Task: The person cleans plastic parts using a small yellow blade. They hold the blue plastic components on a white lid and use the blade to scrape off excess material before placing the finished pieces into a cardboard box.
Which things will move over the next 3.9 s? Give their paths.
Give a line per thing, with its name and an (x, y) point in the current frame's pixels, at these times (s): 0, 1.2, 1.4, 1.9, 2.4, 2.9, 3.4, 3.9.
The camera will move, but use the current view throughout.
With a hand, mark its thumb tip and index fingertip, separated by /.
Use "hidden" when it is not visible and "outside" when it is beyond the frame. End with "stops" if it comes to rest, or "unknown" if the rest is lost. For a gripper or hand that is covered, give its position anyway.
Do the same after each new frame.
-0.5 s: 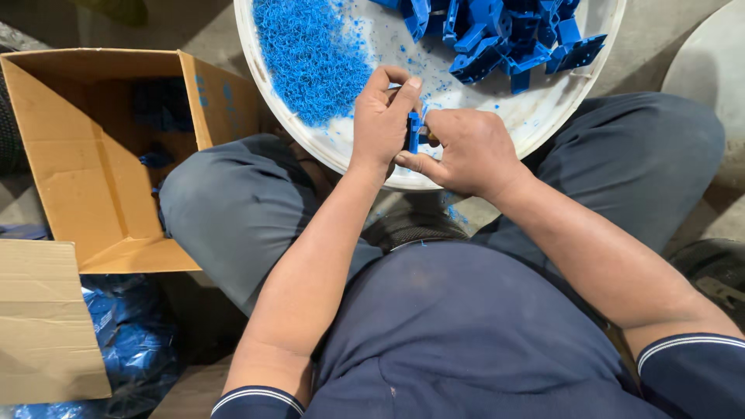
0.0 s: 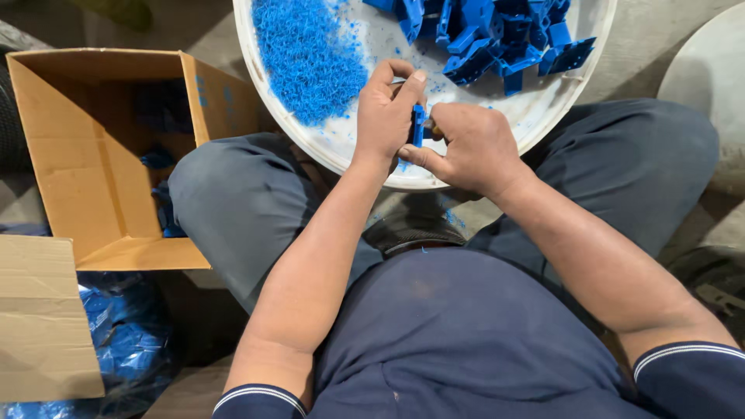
blue plastic part: (417, 126) (420, 117) (417, 117) (422, 114) (423, 116) (426, 115) (425, 118) (431, 96)
small yellow blade: (433, 128) (444, 125) (458, 115) (459, 100) (447, 107) (450, 107) (445, 122) (459, 108)
left hand: (421, 76)/(417, 79) (416, 70)/(411, 73) (407, 73)/(419, 88) (410, 78)/(424, 99) (416, 73)/(427, 100) (418, 74)/(427, 101) (422, 76)/(428, 102) (424, 90)/(421, 93)
right hand: (402, 158)/(445, 137) (412, 144)/(441, 134) (428, 126)/(448, 121) (415, 143)/(454, 109) (408, 156)/(451, 113) (411, 155)/(452, 112) (414, 149)/(451, 133) (423, 131)/(453, 120)

